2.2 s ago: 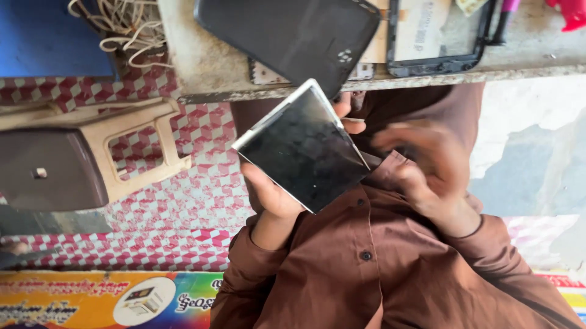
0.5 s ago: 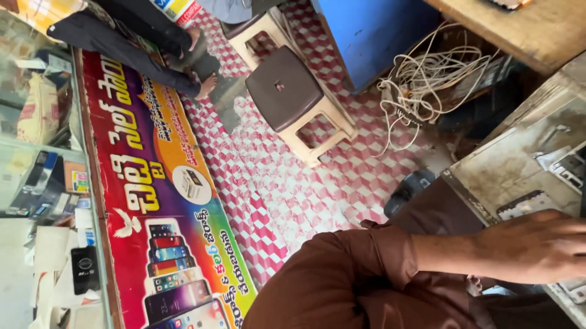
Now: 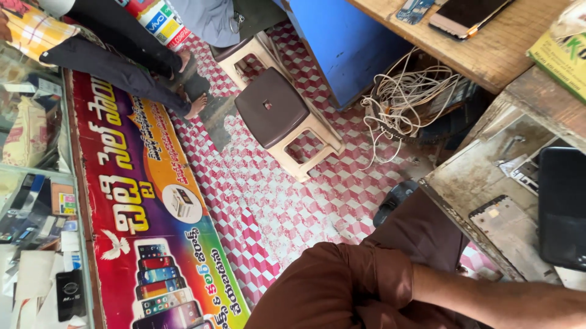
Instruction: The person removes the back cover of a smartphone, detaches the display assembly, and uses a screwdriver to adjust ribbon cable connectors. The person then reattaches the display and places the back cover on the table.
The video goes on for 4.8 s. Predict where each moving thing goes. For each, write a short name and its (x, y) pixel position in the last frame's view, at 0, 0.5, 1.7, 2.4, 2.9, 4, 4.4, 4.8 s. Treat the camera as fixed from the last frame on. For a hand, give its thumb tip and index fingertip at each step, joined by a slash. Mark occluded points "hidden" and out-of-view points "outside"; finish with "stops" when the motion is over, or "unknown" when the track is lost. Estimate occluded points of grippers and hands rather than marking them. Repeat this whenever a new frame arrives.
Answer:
white display backlight sheet: hidden hidden (568, 308) outside outside (573, 324) outside hidden

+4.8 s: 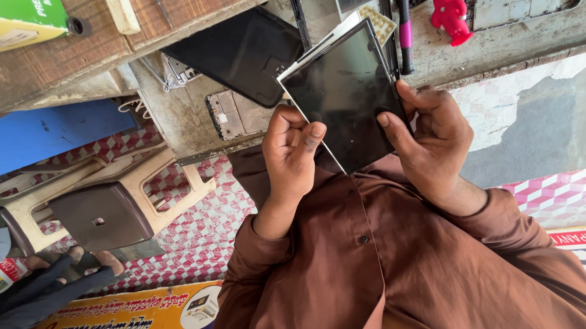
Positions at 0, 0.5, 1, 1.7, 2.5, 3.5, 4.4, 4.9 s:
dark glossy LCD panel: (344, 99) (343, 105) (325, 137) (334, 123) (343, 120) (346, 108) (334, 82) (328, 81)
left hand: (319, 125)/(308, 129) (315, 128)/(305, 138) (293, 138)/(290, 138) (299, 138)/(292, 139) (316, 134)/(307, 140) (314, 121)/(300, 137) (303, 92)/(291, 106) (297, 97)/(289, 100)
right hand: (382, 117)/(401, 95) (381, 127)/(408, 92) (372, 164)/(383, 120) (396, 138)/(415, 109) (390, 124)/(389, 113) (387, 110)/(388, 111) (370, 94)/(377, 79) (376, 94)/(378, 77)

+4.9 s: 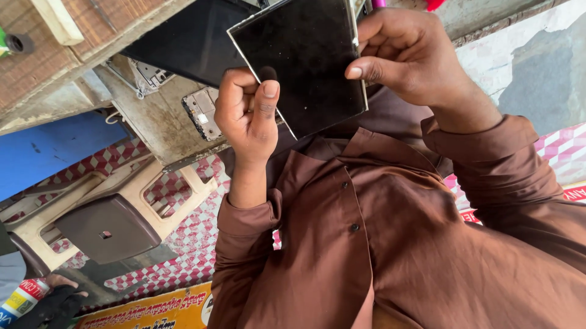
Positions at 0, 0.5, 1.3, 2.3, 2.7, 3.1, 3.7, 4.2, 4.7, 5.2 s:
dark glossy LCD panel: (303, 62) (307, 54) (294, 60) hidden hidden (293, 98) (342, 76) (354, 88) (327, 68) (341, 32)
white display backlight sheet: hidden hidden hidden (393, 180) (366, 172) hidden hidden hidden hidden hidden
left hand: (273, 83)/(266, 88) (270, 90)/(267, 76) (271, 97)/(257, 93) (341, 189)/(338, 182) (322, 160)/(312, 155) (265, 100)/(263, 92) (302, 44)/(291, 41) (311, 43)/(299, 45) (301, 71)/(287, 71) (295, 100)/(288, 66)
right hand: (354, 70)/(355, 51) (361, 65)/(359, 50) (370, 71)/(379, 35) (459, 133)/(451, 119) (407, 130)/(394, 128) (384, 102)/(376, 88) (409, 87)/(432, 14) (425, 116)/(420, 93) (358, 68)/(365, 28) (373, 31)/outside

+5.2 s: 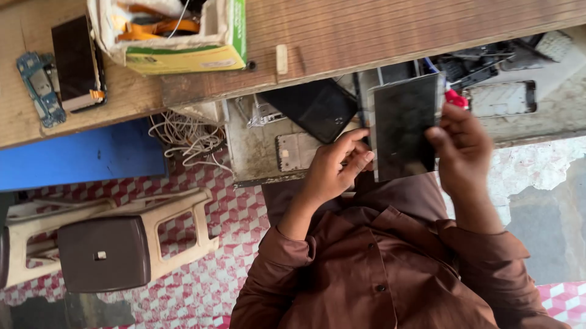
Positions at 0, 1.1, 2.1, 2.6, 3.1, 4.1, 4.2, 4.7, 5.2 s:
dark glossy LCD panel: (406, 126) (426, 113) (417, 114) (421, 122) (423, 128) (421, 128) (420, 128) (415, 126) (409, 132)
black frame with clear touchscreen glass: hidden (375, 110) (369, 117) (326, 142) (344, 121) (333, 125) (333, 124) (318, 127) (333, 128)
yellowish dotted keypad membrane: hidden hidden hidden (344, 149) (354, 119) (341, 123) (341, 121) (325, 129) (344, 128)
left hand: (371, 156)/(369, 135) (382, 167)/(369, 149) (380, 176)/(362, 163) (341, 207)/(322, 199) (363, 181)/(352, 178) (356, 186)/(347, 187) (356, 186)/(349, 181) (335, 197)/(334, 194) (344, 197)/(337, 194)
right hand: (429, 130)/(438, 108) (450, 107)/(464, 95) (447, 107)/(458, 94) (453, 109)/(462, 101) (459, 110)/(465, 121) (452, 113)/(458, 122) (455, 113)/(462, 116) (448, 112)/(452, 108) (442, 118)/(447, 117)

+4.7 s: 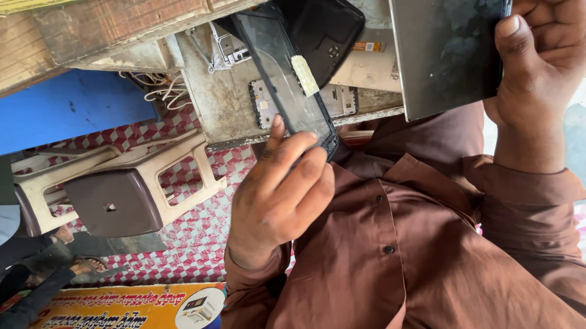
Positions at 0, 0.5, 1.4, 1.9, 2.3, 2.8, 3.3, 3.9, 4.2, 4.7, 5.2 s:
dark glossy LCD panel: (449, 46) (438, 56) (417, 61) (412, 73) (438, 44) (460, 42) (456, 40) (450, 80) (438, 102) (467, 111) hidden
black frame with clear touchscreen glass: (286, 80) (302, 84) (315, 80) (328, 78) (313, 84) (312, 76) (330, 90) (333, 108) (369, 113) (415, 127) (434, 126)
yellowish dotted keypad membrane: (305, 75) (330, 74) (341, 63) (351, 35) hidden hidden hidden hidden hidden hidden hidden
left hand: (326, 170)/(323, 169) (336, 173)/(325, 173) (342, 174)/(331, 174) (347, 172)/(342, 175) (328, 174)/(323, 165) (320, 155)/(302, 151) (323, 146)/(287, 94) (322, 175)/(317, 128) (357, 187)/(356, 132) (430, 203)/(395, 89) (462, 187)/(430, 77)
right hand: (506, 19)/(514, 9) (494, 29)/(503, 26) (463, 55)/(479, 36) (451, 69)/(467, 53) (494, 29)/(516, 19) (518, 22)/(533, 12) (517, 9)/outside (510, 94)/(530, 83) (489, 126)/(514, 123) (511, 138)/(546, 134) (464, 169)/(501, 158)

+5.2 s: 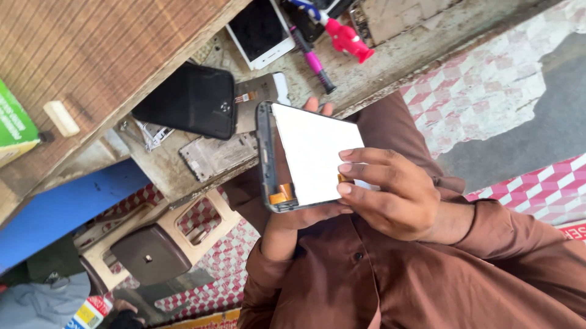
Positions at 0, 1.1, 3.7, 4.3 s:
white display backlight sheet: (319, 154) (317, 163) (256, 54) (237, 81)
black frame with clear touchscreen glass: (307, 157) (303, 168) (258, 63) (225, 87)
left hand: (342, 206)/(296, 114) (337, 196)/(301, 120) (247, 108)/(244, 94) (222, 107)/(236, 103)
right hand: (340, 189)/(347, 180) (331, 201)/(337, 190) (285, 83)/(277, 89) (259, 131)/(225, 125)

